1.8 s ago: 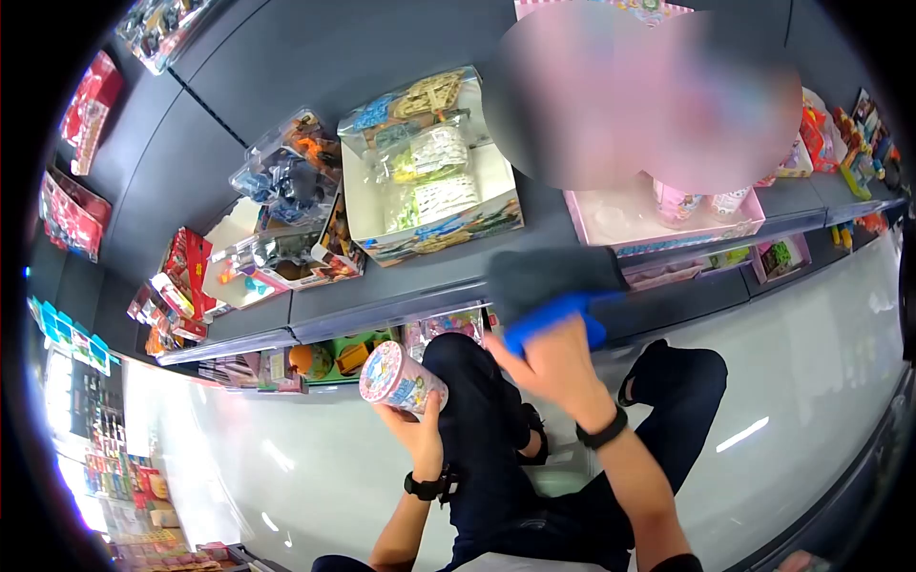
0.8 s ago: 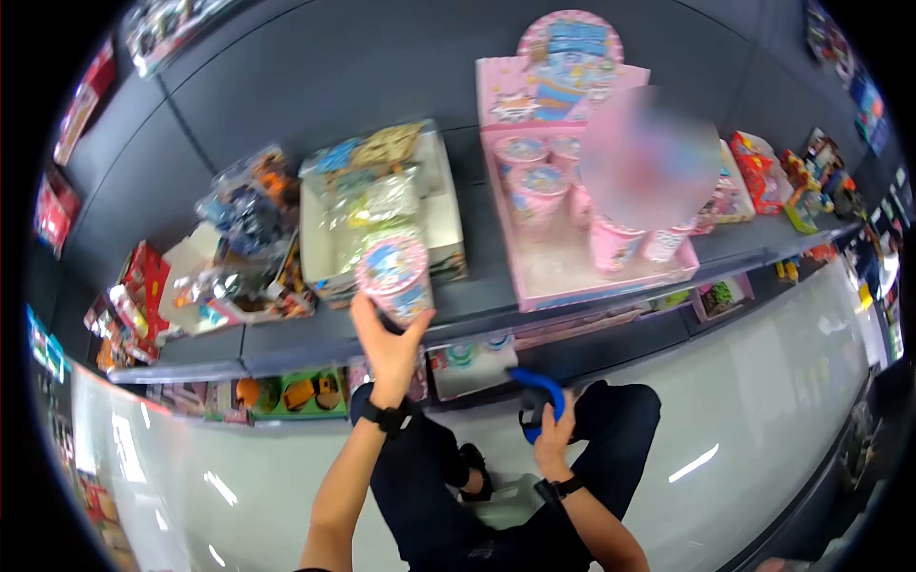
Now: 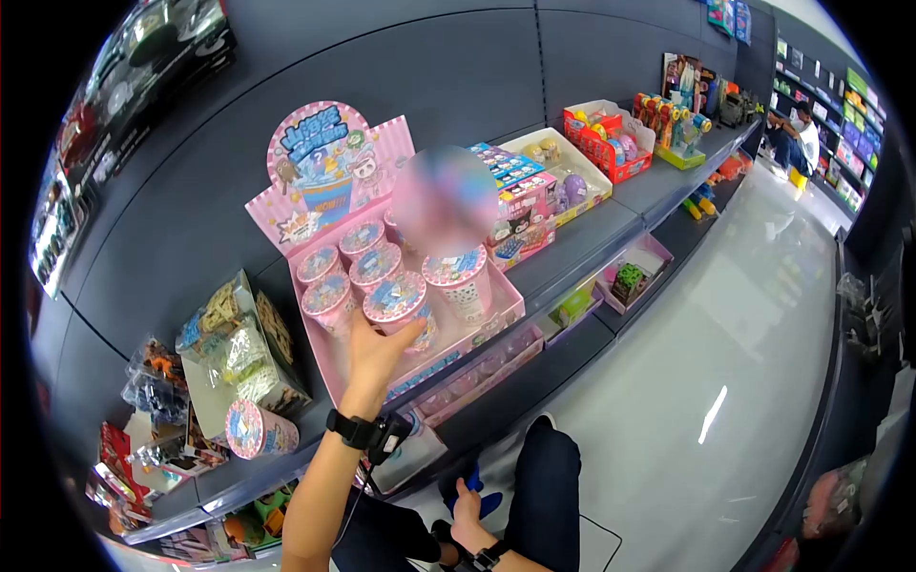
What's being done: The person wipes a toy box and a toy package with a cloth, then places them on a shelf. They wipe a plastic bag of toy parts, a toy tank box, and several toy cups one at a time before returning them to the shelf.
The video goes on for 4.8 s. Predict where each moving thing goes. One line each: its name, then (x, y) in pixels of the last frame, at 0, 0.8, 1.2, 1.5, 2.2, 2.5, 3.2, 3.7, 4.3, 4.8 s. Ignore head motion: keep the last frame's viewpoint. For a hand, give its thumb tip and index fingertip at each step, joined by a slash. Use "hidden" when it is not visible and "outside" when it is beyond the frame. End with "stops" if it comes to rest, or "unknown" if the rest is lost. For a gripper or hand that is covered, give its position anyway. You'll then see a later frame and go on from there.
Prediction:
blue and gray cloth: (469, 489) (448, 515) (432, 534) (392, 521) (408, 482) (413, 523) (426, 506) (414, 511) (415, 509) (447, 508)
pink toy cup: (401, 310) (407, 484) (384, 509) (378, 508) (382, 515) (379, 512) (391, 501) (243, 503) (226, 449) (226, 449)
left hand: (418, 324)/(387, 298) (424, 496)/(356, 463) (398, 529)/(356, 491) (388, 521)/(357, 490) (377, 522)/(372, 493) (359, 507)/(372, 489) (375, 496)/(385, 480) (268, 501)/(220, 502) (248, 492)/(206, 485) (461, 297)/(412, 240)
right hand: (459, 476)/(452, 479) (462, 491)/(462, 484) (409, 571)/(413, 542) (376, 553)/(371, 537) (413, 502)/(402, 495) (393, 548)/(397, 510) (409, 522)/(418, 506) (404, 518)/(421, 518) (402, 514)/(417, 519) (428, 497)/(437, 505)

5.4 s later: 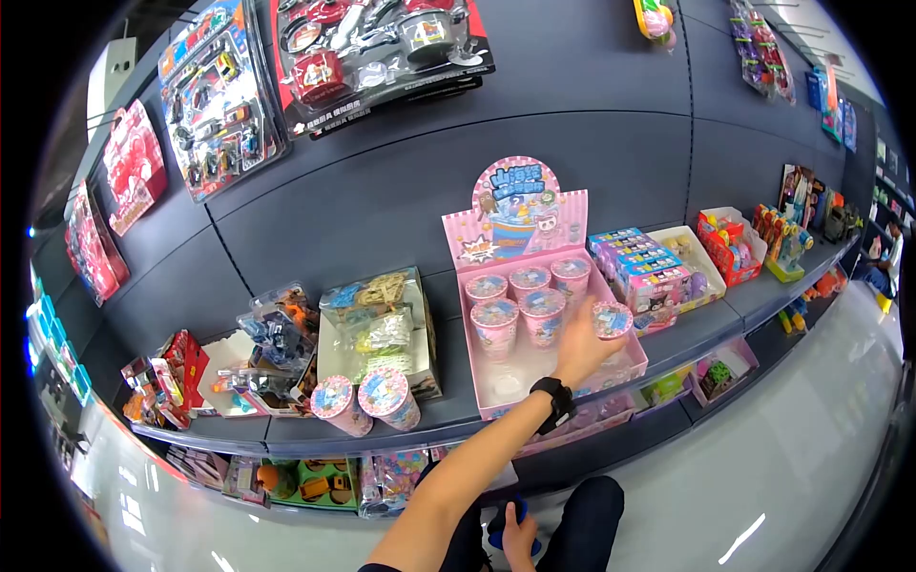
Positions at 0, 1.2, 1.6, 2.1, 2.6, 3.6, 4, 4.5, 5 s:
blue and gray cloth: (511, 523) (525, 521) (488, 535) (473, 542) (481, 546) (501, 486) (515, 510) (525, 511) (525, 506)
pink toy cup: (611, 326) (440, 518) (462, 520) (449, 528) (416, 527) (483, 517) (389, 469) (449, 385) (460, 383)
left hand: (624, 336)/(594, 296) (433, 525)/(435, 489) (452, 500)/(478, 501) (453, 515)/(467, 509) (421, 531)/(418, 502) (494, 528)/(483, 496) (443, 476)/(420, 441) (473, 412)/(429, 382) (539, 375)/(526, 326)
right hand: (510, 504)/(509, 517) (545, 511)/(531, 499) (480, 524)/(498, 494) (473, 524)/(493, 515) (474, 530)/(480, 530) (511, 485)/(502, 488) (513, 485)/(509, 491) (523, 487)/(521, 493) (524, 486)/(524, 488)

